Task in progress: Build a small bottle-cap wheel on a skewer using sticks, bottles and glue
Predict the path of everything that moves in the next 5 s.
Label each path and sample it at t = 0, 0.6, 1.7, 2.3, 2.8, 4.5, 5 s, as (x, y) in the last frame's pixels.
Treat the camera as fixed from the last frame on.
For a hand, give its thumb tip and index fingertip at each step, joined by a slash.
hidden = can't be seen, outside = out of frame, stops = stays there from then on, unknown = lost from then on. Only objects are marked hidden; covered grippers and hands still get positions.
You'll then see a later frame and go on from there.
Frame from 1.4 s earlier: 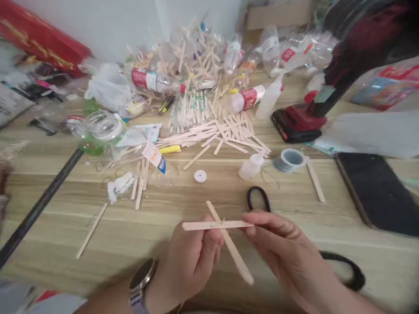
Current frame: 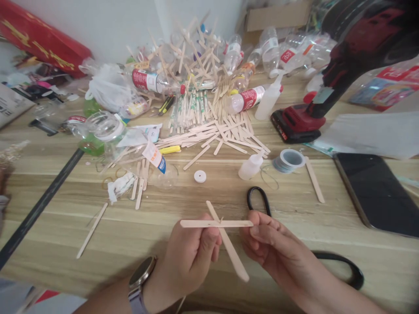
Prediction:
crossed popsicle sticks on a skewer: (220, 224) (219, 222) (236, 237) (239, 239) (240, 240) (217, 207) (208, 199)
black scissors: (268, 210) (268, 210) (268, 210) (268, 210) (268, 210) (268, 210) (283, 236)
left hand: (215, 223)/(214, 254) (214, 218)/(213, 263) (237, 238)/(235, 261) (240, 241)/(227, 272) (239, 242)/(227, 267) (219, 209)/(221, 223) (213, 200)/(213, 214)
right hand: (248, 227)/(256, 235) (248, 236)/(257, 251) (241, 237)/(235, 235) (242, 234)/(244, 247) (280, 206)/(282, 236) (333, 293)/(311, 286) unknown

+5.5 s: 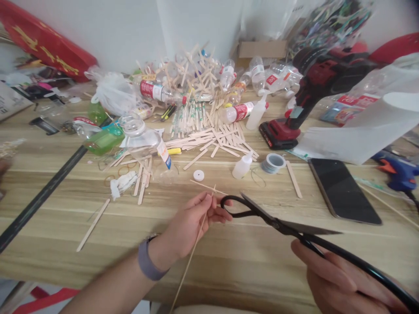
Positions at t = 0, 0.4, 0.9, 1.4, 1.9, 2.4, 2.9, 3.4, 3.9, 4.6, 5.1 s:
crossed popsicle sticks on a skewer: (213, 190) (219, 198) (221, 199) (235, 218) (239, 228) (241, 226) (235, 218) (222, 206) (222, 210) (229, 214) (230, 216)
black scissors: (283, 227) (285, 206) (309, 181) (264, 200) (270, 207) (273, 206) (267, 198) (251, 206) (247, 212) (245, 221) (245, 223)
left hand: (218, 193)/(217, 206) (227, 203)/(223, 219) (221, 202)/(220, 218) (236, 223)/(228, 236) (250, 231)/(241, 241) (255, 227)/(239, 246) (245, 219)/(236, 237) (227, 206)/(225, 225) (231, 208)/(226, 226) (239, 211)/(233, 231) (238, 212)/(233, 234)
right hand: (316, 242)/(324, 280) (272, 229)/(277, 247) (279, 205)/(300, 209) (242, 213)/(230, 209) (248, 223)/(239, 226) (250, 222)/(242, 231) (244, 207)/(250, 216) (245, 229)/(237, 206) (246, 238)/(229, 215) (252, 237)/(238, 234) (254, 238)/(240, 239)

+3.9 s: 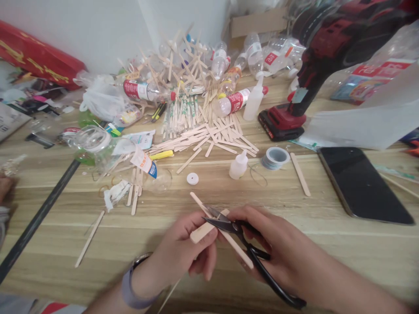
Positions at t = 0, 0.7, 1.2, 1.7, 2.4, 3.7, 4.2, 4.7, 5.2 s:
crossed popsicle sticks on a skewer: (212, 223) (221, 227) (221, 229) (215, 218) (222, 227) (217, 216) (219, 220) (215, 212) (214, 212)
black scissors: (237, 229) (239, 235) (239, 236) (259, 211) hidden (257, 198) stops
left hand: (220, 223)/(219, 240) (231, 225)/(227, 245) (229, 226)/(227, 249) (221, 218)/(219, 236) (223, 226)/(227, 251) (225, 217)/(225, 242) (227, 218)/(225, 240) (220, 213)/(223, 233) (219, 212)/(221, 231)
right hand: (243, 251)/(222, 227) (252, 247)/(235, 245) (254, 248)/(238, 250) (243, 216)/(250, 217) unknown

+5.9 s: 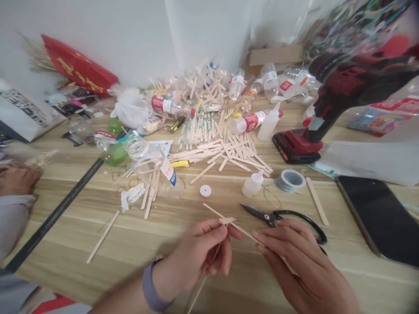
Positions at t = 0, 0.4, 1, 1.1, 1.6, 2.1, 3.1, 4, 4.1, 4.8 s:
crossed popsicle sticks on a skewer: (227, 221) (241, 206) (230, 219) (225, 224) (233, 236) (235, 241) (221, 222) (223, 223) (224, 224) (228, 229)
left hand: (230, 223)/(238, 240) (231, 224)/(237, 241) (228, 219)/(234, 231) (229, 221)/(231, 238) (239, 233)/(238, 255) (243, 240)/(237, 264) (225, 220)/(226, 237) (228, 221)/(228, 239) (229, 221)/(228, 240) (231, 225)/(228, 247)
right hand: (268, 243)/(255, 243) (275, 233)/(264, 222) (261, 237)/(252, 238) (258, 248)/(249, 244) (260, 303)/(233, 239) (263, 313)/(232, 242) (277, 248)/(292, 269) (289, 257)/(302, 265) (288, 260)/(302, 264) (277, 246)/(297, 264)

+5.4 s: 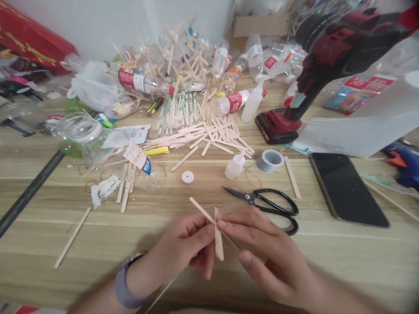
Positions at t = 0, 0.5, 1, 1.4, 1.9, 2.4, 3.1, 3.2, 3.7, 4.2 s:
crossed popsicle sticks on a skewer: (217, 225) (217, 229) (217, 230) (217, 225) (220, 230) (220, 231) (222, 231) (222, 231) (213, 212) (227, 237)
left hand: (220, 224)/(220, 247) (222, 227)/(223, 250) (223, 226)/(222, 248) (221, 222)/(223, 245) (224, 223)/(221, 240) (224, 225)/(221, 243) (227, 227)/(222, 244) (228, 227)/(223, 244) (217, 212)/(219, 230) (232, 241)/(227, 258)
right hand: (239, 250)/(216, 228) (236, 256)/(212, 233) (236, 256)/(212, 235) (235, 240)/(216, 232) (238, 250)/(217, 249) (237, 254)/(218, 257) (243, 263)/(220, 274) (244, 263)/(224, 277) (249, 219)/(241, 221) (240, 233)/(231, 230)

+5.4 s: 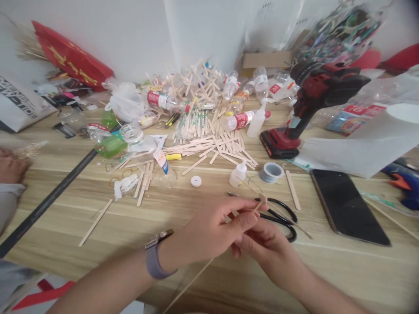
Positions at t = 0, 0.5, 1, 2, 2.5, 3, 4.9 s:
crossed popsicle sticks on a skewer: (263, 201) (350, 170) (369, 175) (375, 171) (268, 178) (251, 184) (218, 144)
white bottle cap with a hole: (196, 181) (197, 181) (205, 198) (210, 208) (221, 216) (210, 232) hidden
left hand: (261, 214)/(266, 212) (197, 187)/(196, 181) (202, 204)/(207, 197) (211, 217)/(212, 207) (226, 222)/(229, 213) (212, 229)/(218, 228) (222, 153)/(220, 150)
right hand: (231, 233)/(229, 242) (286, 194)/(283, 200) (343, 173)/(336, 181) (325, 176)/(322, 184) (241, 217)/(228, 211) (258, 219)/(264, 182) (227, 240)/(214, 242)

